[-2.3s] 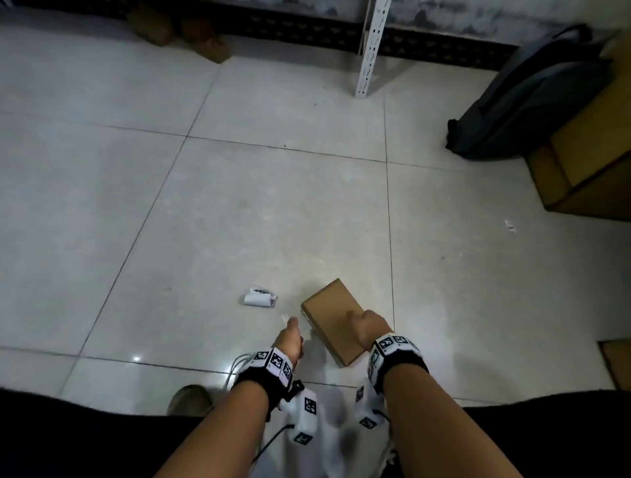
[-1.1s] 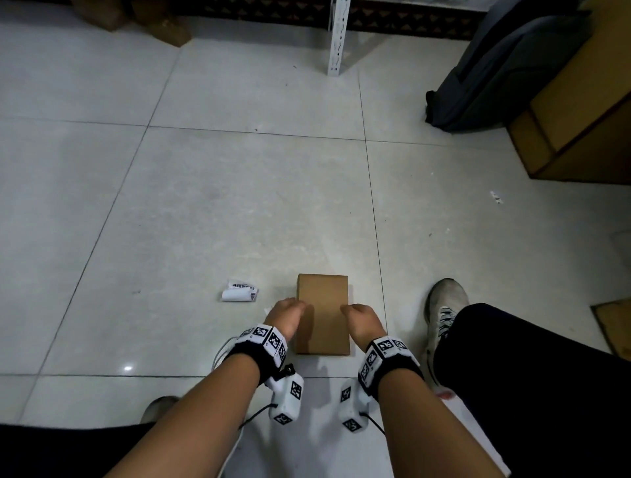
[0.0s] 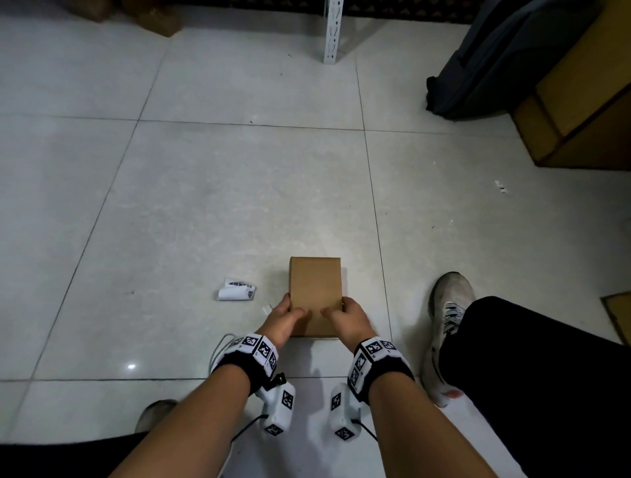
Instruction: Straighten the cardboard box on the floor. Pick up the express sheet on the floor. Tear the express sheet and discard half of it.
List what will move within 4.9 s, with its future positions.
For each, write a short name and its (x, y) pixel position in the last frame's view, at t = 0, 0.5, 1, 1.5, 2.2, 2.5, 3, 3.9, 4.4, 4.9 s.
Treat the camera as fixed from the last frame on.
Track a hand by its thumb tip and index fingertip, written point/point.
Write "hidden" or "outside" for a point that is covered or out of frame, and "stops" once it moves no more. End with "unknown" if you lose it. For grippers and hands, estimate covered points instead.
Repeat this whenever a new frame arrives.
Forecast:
white printed express label: (236, 290) (207, 281) (231, 270) (255, 259) (313, 288) (319, 285) (319, 296) (308, 276) (317, 280) (298, 288)
white label backing paper: hidden hidden hidden hidden hidden hidden hidden hidden (265, 289) (244, 301)
left hand: (306, 311)/(308, 298) (240, 288)/(249, 282) (199, 293)/(189, 261) (254, 271)/(248, 253) (307, 295)/(300, 311) (320, 288)/(300, 296) (299, 272)/(302, 273) (287, 280)/(288, 279) (246, 301)/(250, 299) (227, 314)/(230, 313)
right hand: (320, 310)/(328, 304) (328, 267)/(332, 259) (318, 279)/(310, 279) (315, 274)/(310, 278) (323, 266)/(315, 276) (336, 256)/(330, 271) (329, 262)/(333, 281) (310, 282)/(304, 286) (325, 286)/(324, 287) (316, 285)/(314, 289)

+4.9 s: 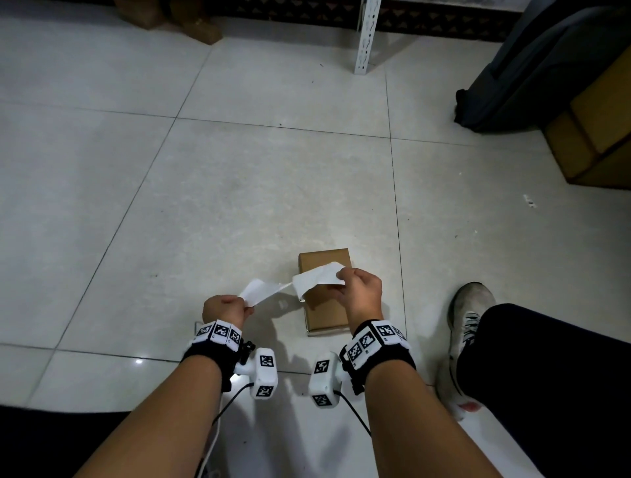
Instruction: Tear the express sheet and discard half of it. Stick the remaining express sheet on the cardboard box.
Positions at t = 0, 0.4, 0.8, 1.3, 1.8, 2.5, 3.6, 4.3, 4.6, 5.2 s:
white printed express label: (318, 279) (322, 293) (330, 288) (318, 290) (328, 288) (326, 298) (327, 281) stops
white label backing paper: (262, 291) (262, 292) (244, 305) (281, 312) hidden hidden hidden hidden hidden hidden
left hand: (245, 302)/(247, 302) (238, 302)/(241, 297) (227, 308)/(222, 305) (263, 314)/(265, 314) (303, 297)/(308, 274) (315, 285)/(311, 274) (328, 303)/(322, 264) (321, 301)/(319, 276) (319, 287)/(307, 261) (314, 280)/(303, 273)
right hand: (336, 278)/(334, 281) (343, 288)/(342, 288) (348, 284)/(354, 290) (327, 289)/(338, 302) (330, 278)/(340, 298) (331, 275)/(340, 298) (330, 294)/(332, 253) (321, 303)/(334, 253) (319, 301)/(333, 255) (338, 290)/(333, 251)

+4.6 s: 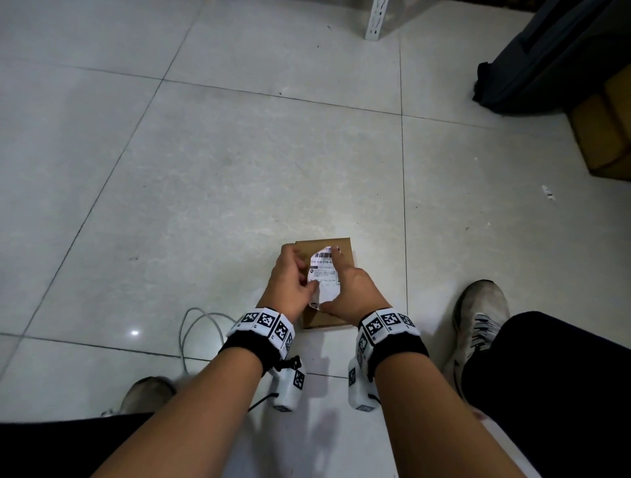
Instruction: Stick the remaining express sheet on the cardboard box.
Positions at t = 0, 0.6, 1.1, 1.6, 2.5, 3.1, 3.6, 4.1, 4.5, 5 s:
left hand: (316, 281)/(304, 251) (311, 273)/(299, 265) (303, 278)/(287, 282) (309, 276)/(291, 280) (318, 279)/(306, 268) (326, 301)/(321, 256) (321, 323)/(311, 253) stops
right hand: (316, 298)/(334, 245) (337, 285)/(334, 242) (332, 306)/(331, 248) (341, 302)/(334, 255) (342, 305)/(345, 250) (348, 311)/(340, 249) (348, 313)/(342, 250) (351, 312)/(337, 251) (344, 314)/(336, 253) (344, 299)/(335, 253)

